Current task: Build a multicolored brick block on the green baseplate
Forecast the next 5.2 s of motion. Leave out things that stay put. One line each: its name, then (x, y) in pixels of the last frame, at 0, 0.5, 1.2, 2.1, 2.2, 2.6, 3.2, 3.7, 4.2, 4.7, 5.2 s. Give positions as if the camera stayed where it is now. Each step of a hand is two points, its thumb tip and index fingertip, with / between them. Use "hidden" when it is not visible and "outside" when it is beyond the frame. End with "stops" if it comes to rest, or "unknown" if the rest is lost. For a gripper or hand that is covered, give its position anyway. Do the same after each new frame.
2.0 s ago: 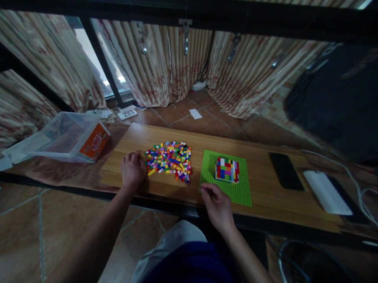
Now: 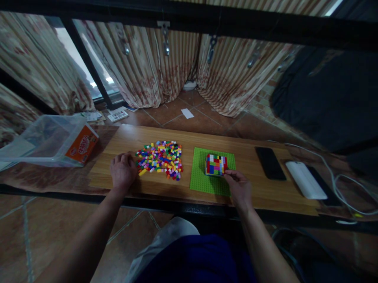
right hand: (224, 173)/(225, 173) (230, 179)/(231, 176) (210, 176)/(210, 157) unknown

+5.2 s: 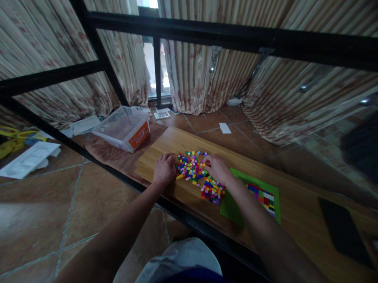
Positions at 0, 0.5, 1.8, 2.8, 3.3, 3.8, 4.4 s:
small orange brick: (205, 164) (207, 166) (206, 165) (256, 203) (259, 206) (258, 204) hidden
left hand: (172, 163)/(177, 159) (172, 162)/(176, 159) (172, 162)/(175, 158) (172, 161)/(175, 158) (172, 160)/(175, 158) (172, 160)/(175, 159) (207, 170)/(210, 163)
right hand: (205, 167)/(203, 165) (208, 168)/(205, 167) (209, 168)/(204, 165) (257, 208)/(254, 205) (260, 209)/(256, 207) (258, 206)/(253, 204) (293, 226)/(285, 220)

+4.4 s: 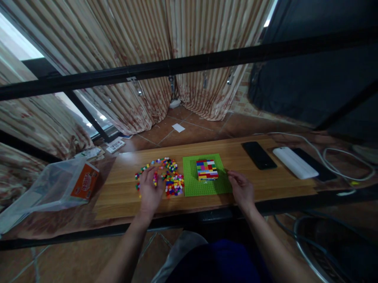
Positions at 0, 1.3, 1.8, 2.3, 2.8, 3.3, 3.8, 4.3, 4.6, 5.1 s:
green baseplate with multicolored brick block: (206, 174) (206, 174) (206, 174) (206, 174) (206, 174) (206, 174) (206, 174) (194, 179) (204, 179) (218, 178)
left hand: (158, 176)/(158, 169) (219, 161)/(212, 164) (217, 162)/(211, 163) (220, 165)/(212, 166) (212, 177)/(211, 168) (186, 193)/(177, 179) (172, 188)/(167, 178) (173, 189)/(165, 178) (169, 201)/(154, 187) (143, 203)/(135, 192)
right hand: (230, 175)/(227, 174) (238, 180)/(234, 179) (239, 182)/(231, 181) (237, 183)/(231, 182) (233, 184)/(232, 182) (207, 185)/(216, 171) (195, 183)/(206, 170) (195, 182)/(192, 166) (204, 182)/(201, 166) (218, 181)/(215, 164)

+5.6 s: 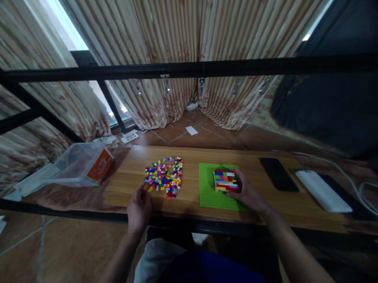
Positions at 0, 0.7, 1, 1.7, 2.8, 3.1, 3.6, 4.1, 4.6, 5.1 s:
long yellow brick: (145, 187) (192, 181) (198, 176) (205, 169) (213, 168) (214, 168) (215, 170) hidden hidden hidden
left hand: (149, 193)/(147, 185) (194, 183)/(190, 180) (201, 179)/(196, 178) (203, 171)/(207, 170) (209, 167)/(213, 168) (211, 168)/(215, 169) (213, 168)/(218, 171) (223, 174)/(221, 172) (217, 174)/(219, 167) (212, 174)/(214, 165)
right hand: (226, 193)/(232, 169) (219, 190)/(225, 170) stops

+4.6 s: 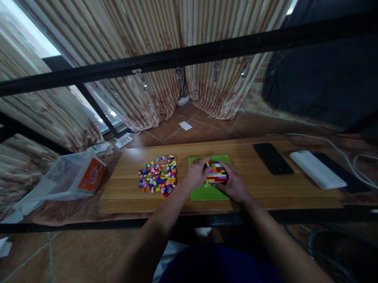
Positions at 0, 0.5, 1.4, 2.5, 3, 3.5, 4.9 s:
left hand: (210, 168)/(212, 160) (205, 169)/(207, 159) (206, 169)/(207, 165) (205, 166)/(204, 157) (207, 162)/(211, 164) (200, 167)/(203, 164) (128, 185)/(131, 181)
right hand: (214, 183)/(217, 162) (213, 183)/(217, 162) (213, 183)/(217, 162) (213, 183)/(218, 162) (214, 183)/(219, 163) (214, 183)/(221, 162) (173, 181)/(171, 179)

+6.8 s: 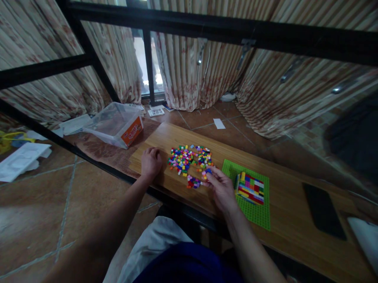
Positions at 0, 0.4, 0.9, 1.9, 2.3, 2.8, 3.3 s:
small blue brick: (209, 171) (214, 174) (213, 172) (206, 171) (200, 171) (195, 169) (195, 169)

